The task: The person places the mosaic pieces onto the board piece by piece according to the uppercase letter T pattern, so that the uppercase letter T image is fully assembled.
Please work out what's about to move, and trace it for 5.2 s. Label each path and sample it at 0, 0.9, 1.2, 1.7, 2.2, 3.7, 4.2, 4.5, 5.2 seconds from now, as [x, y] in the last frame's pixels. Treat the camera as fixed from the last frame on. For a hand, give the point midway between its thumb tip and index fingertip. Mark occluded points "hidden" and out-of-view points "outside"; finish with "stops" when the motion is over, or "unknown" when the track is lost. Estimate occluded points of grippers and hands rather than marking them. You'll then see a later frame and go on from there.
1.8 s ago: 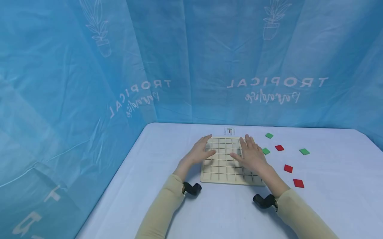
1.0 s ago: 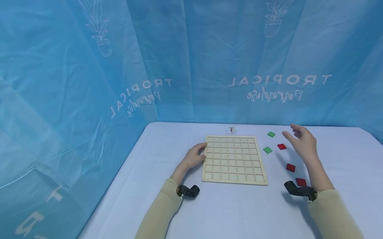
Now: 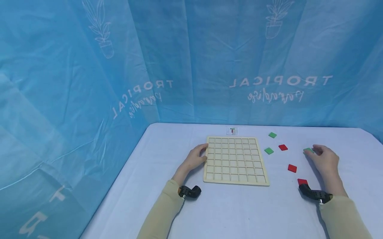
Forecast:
green square mosaic tile: [308, 151] [300, 140] [283, 135] [250, 135] [230, 137] [225, 145] stops
right hand: [305, 148] [294, 138] [277, 132] [246, 133] [226, 135] [219, 144] [235, 131] [254, 128] [270, 133]

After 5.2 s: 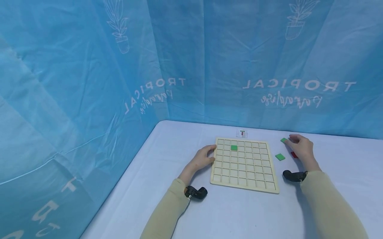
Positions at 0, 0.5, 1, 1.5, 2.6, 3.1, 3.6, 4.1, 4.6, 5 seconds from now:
green square mosaic tile: [284, 140] [284, 140] [282, 134] [267, 133] [242, 140] [242, 146] stops
right hand: [282, 138] [282, 138] [279, 132] [264, 132] [239, 139] [238, 144] [237, 146] [239, 141] [259, 132] [274, 138]

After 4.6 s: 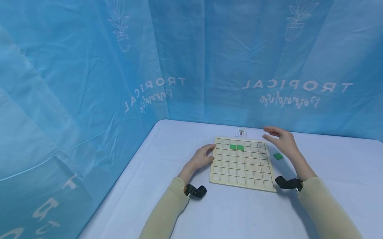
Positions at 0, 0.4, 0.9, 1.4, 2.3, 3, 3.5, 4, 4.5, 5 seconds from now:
green square mosaic tile: [278, 156] [278, 156] [278, 156] [278, 156] [280, 153] [258, 141] [249, 141] [247, 147] stops
right hand: [258, 131] [273, 138] [274, 146] [273, 153] [276, 151] [253, 140] [245, 139] [244, 145] [243, 146] [252, 136]

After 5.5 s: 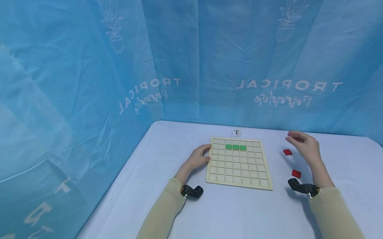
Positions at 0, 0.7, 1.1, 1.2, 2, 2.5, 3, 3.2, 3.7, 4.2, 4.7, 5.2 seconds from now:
red square mosaic tile: [287, 152] [287, 152] [287, 152] [287, 152] [291, 151] [284, 142] [258, 139] [249, 140] [240, 142] [238, 149] [237, 152] [236, 153]
right hand: [282, 134] [286, 145] [281, 148] [281, 148] [287, 150] [281, 140] [254, 138] [246, 138] [237, 141] [235, 147] [233, 151] [232, 151]

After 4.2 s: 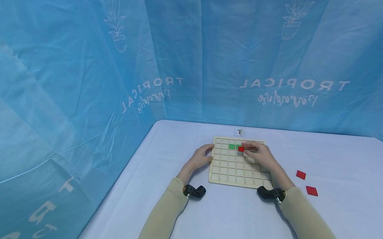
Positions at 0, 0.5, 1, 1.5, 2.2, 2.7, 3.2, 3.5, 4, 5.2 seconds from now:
red square mosaic tile: [301, 175] [301, 175] [301, 175] [301, 175] [301, 175] [301, 175] [300, 174] [301, 174] [305, 164] [245, 147]
right hand: [238, 146] [236, 151] [236, 151] [235, 148] [277, 143] [297, 158] [294, 169] [294, 172] [299, 162] [240, 145]

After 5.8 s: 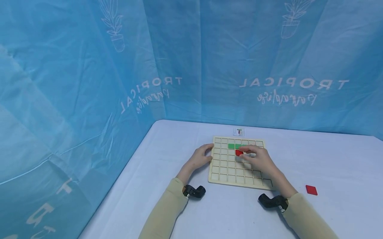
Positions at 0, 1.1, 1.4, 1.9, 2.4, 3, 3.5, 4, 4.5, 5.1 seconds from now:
red square mosaic tile: [311, 190] [311, 190] [311, 190] [311, 190] [311, 190] [312, 190] [320, 169] [273, 154] [246, 152] [242, 157]
right hand: [235, 152] [236, 147] [248, 144] [299, 162] [307, 181] [305, 188] [315, 168] [269, 152] [243, 150] [238, 156]

